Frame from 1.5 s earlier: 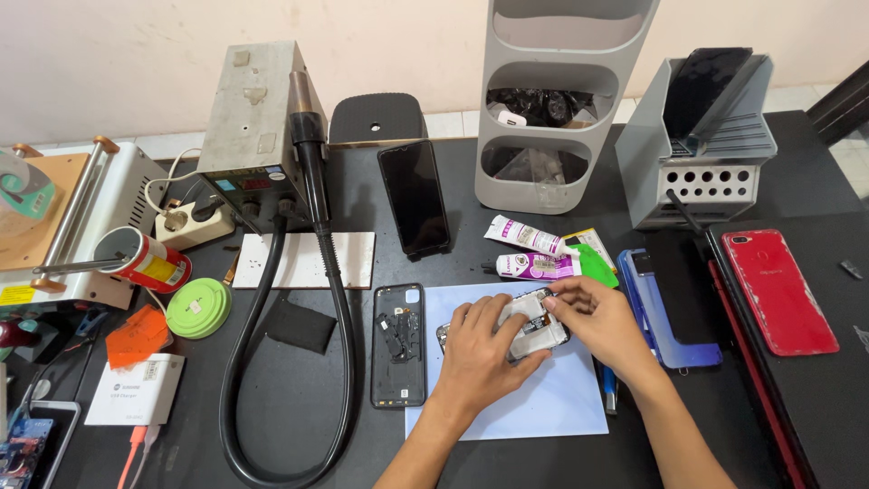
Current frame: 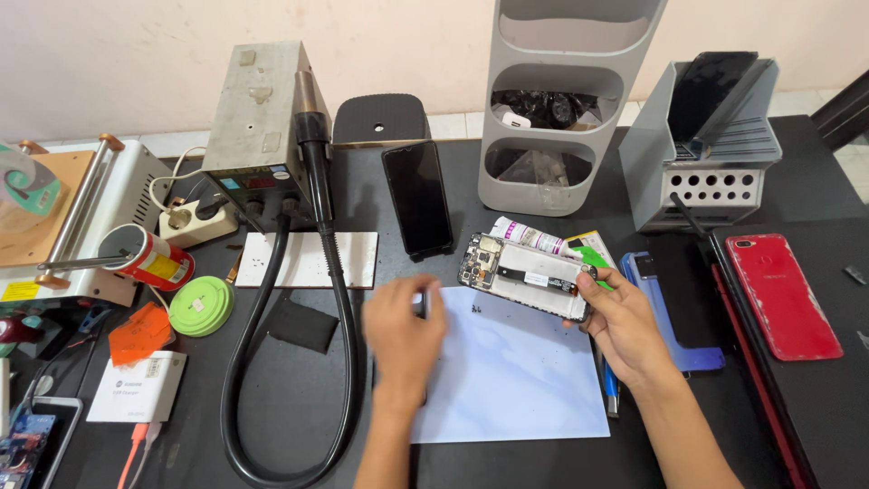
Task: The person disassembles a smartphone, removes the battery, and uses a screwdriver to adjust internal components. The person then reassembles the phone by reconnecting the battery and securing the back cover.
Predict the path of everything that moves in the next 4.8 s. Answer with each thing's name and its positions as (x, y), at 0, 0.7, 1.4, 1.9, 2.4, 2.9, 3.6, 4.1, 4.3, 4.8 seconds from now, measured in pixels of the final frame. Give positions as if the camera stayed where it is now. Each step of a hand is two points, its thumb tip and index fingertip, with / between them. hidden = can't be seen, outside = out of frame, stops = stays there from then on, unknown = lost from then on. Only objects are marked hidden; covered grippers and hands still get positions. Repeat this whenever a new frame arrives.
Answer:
opened smartphone chassis: (524, 278) (526, 284) (504, 356) (499, 376) (497, 377) (497, 377) (488, 360) stops
small black speaker module: hidden hidden (449, 305) (501, 320) (534, 331) (550, 330) (542, 353) stops
left hand: (434, 289)/(430, 284) (394, 331)/(386, 302) (430, 292)/(430, 288) (487, 315)/(482, 312) (522, 338)/(514, 324) (539, 409)/(531, 341) (528, 390)/(522, 352) stops
right hand: (586, 277)/(577, 274) (589, 278)/(582, 280) (536, 326)/(537, 324) (527, 349)/(537, 338) (531, 350)/(524, 327) (552, 333)/(540, 304) (540, 350)/(538, 333) stops

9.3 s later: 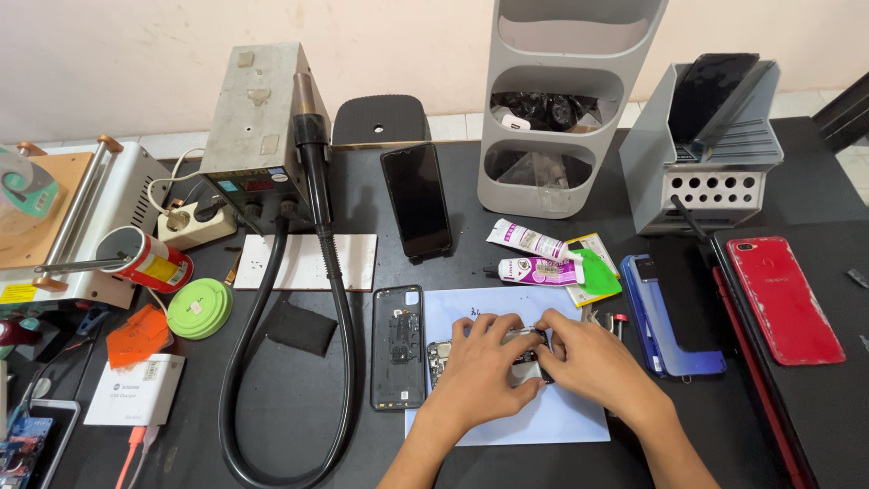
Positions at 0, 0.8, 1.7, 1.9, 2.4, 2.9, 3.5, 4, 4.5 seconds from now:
opened smartphone chassis: (492, 361) (493, 360) (494, 360) (493, 358) (495, 351) (494, 345) (510, 319) (503, 340) (500, 346)
small black speaker module: (546, 359) (546, 357) (546, 355) (546, 354) (548, 347) (546, 333) (562, 318) (556, 338) (552, 343)
left hand: (537, 389)/(535, 341) (539, 388)/(540, 326) (548, 396)/(527, 327) (546, 393)/(529, 326) (547, 388)/(534, 321) (546, 372)/(539, 320) (545, 354)/(522, 299) (536, 376)/(531, 317) (416, 300)/(411, 287)
right hand: (539, 351)/(541, 333) (540, 344)/(544, 331) (541, 344)/(543, 328) (541, 343)/(539, 322) (541, 342)/(540, 320) (542, 357)/(532, 310) (553, 317)/(550, 293) (544, 339)/(549, 312) (540, 339)/(546, 315)

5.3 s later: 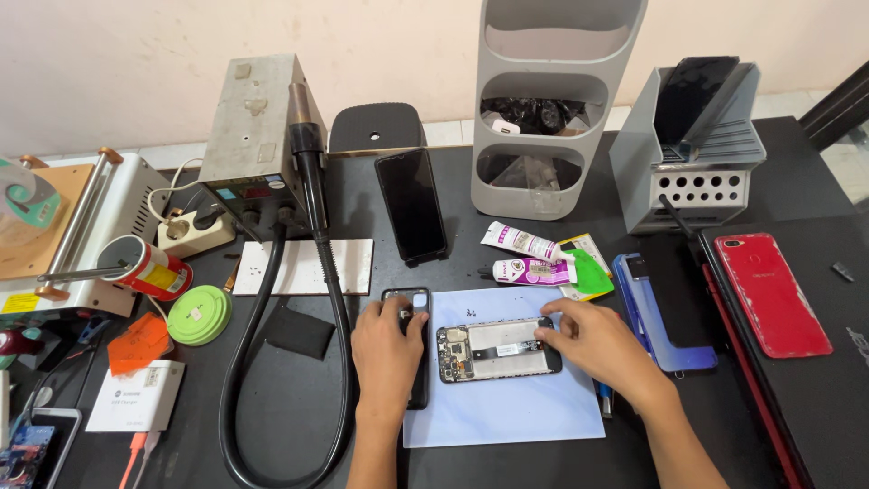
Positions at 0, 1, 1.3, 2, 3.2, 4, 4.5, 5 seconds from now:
black motherboard cover plate: (406, 319) (418, 321) (423, 324) (417, 320) (433, 325) (441, 328) (438, 328) (445, 320)
larger white battery with yellow edges: (582, 278) (582, 278) (582, 278) (582, 278) (584, 278) (584, 281) (583, 280) (616, 267)
left hand: (421, 314)/(405, 305) (431, 317)/(420, 301) (444, 330)/(431, 305) (431, 319)/(436, 301) (421, 305)/(415, 303) (429, 307)/(421, 305) stops
right hand: (539, 337)/(546, 318) (526, 330)/(527, 323) (526, 327)/(531, 323) (571, 293)/(579, 285) (562, 295)/(588, 266) (562, 305)/(590, 286) (564, 307)/(597, 263) (628, 269)/(646, 245)

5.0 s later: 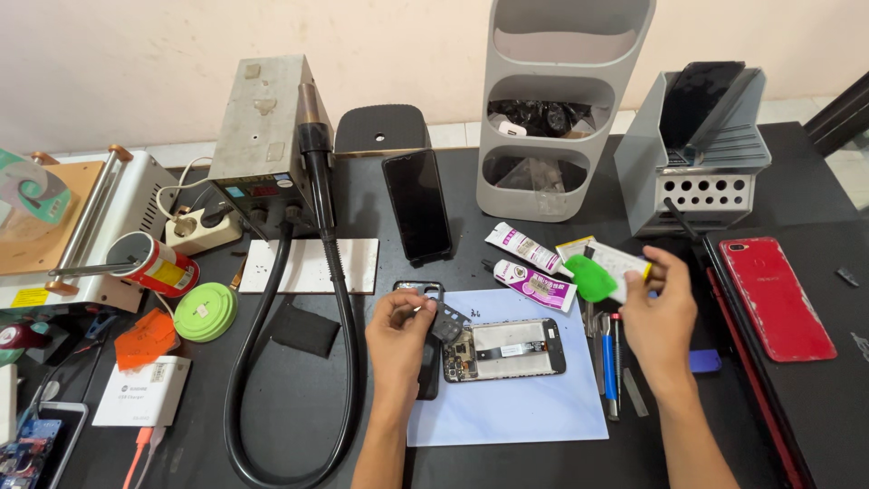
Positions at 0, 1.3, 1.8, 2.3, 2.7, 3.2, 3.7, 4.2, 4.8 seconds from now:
black motherboard cover plate: (447, 322) (452, 333) (457, 330) (460, 325) (459, 322) (456, 321) (443, 326) (428, 331) (425, 331)
larger white battery with yellow edges: (619, 272) (614, 264) (603, 292) (602, 293) (602, 293) (602, 293) (602, 293) (602, 293) (605, 306)
smaller white battery with yellow edges: (578, 254) (578, 254) (578, 254) (578, 254) (586, 248) (626, 205) (534, 293) (593, 254) (576, 266)
green plastic pry card: (591, 278) (602, 296) stops
left hand: (433, 306)/(423, 303) (439, 314)/(433, 308) (445, 311)/(441, 303) (448, 306)/(444, 299) (447, 303)/(443, 295) (453, 304)/(449, 294) (436, 319)/(447, 313) (449, 322)/(455, 316) (442, 323)/(448, 317)
right hand: (631, 274)/(649, 250) (633, 275)/(646, 261) (621, 281)/(637, 296) (592, 254)/(606, 246) (568, 252)/(600, 227) (643, 200)/(646, 195) (546, 306)/(548, 270) (597, 270)/(613, 255) (589, 312)/(637, 283)

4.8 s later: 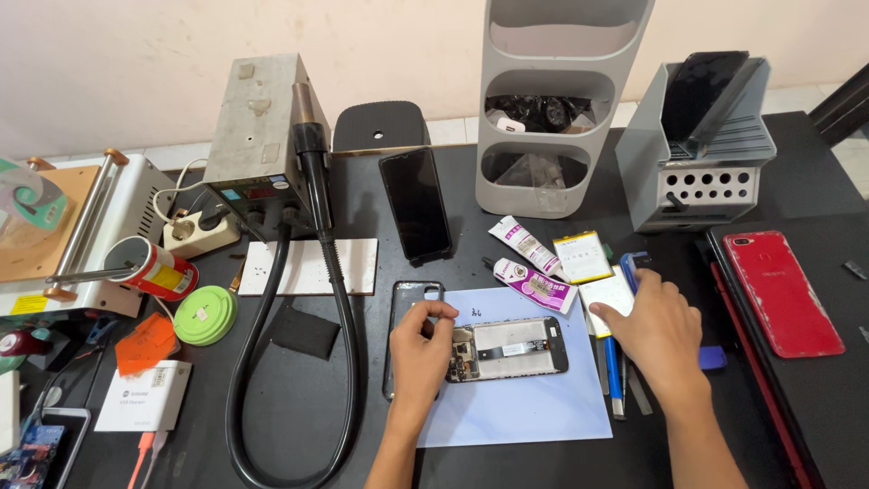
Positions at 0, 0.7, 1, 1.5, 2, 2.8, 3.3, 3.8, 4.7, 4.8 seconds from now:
black motherboard cover plate: (428, 327) (444, 334) hidden hidden hidden hidden (436, 325) (444, 336) (458, 355) (466, 355)
larger white battery with yellow edges: (608, 300) (562, 303) (511, 323) (455, 301) (508, 342) (517, 347) (518, 346) (518, 346) (511, 347) (510, 348)
left hand: (445, 319)/(451, 314) (477, 325)/(472, 306) (488, 327)/(486, 314) (444, 305)/(418, 277) (501, 343)/(481, 311) (509, 346)/(490, 334) (455, 305)/(447, 306) (450, 304)/(474, 310) (457, 330)/(460, 319) (467, 338)/(469, 326)
right hand: (592, 306)/(640, 277) (560, 310)/(559, 302) (523, 328)/(531, 297) (502, 369)/(521, 347) (558, 304)/(544, 325) (536, 350)/(522, 316) (532, 327)/(533, 329) (464, 415)/(471, 375) (508, 338)/(509, 324) (501, 341)/(501, 328)

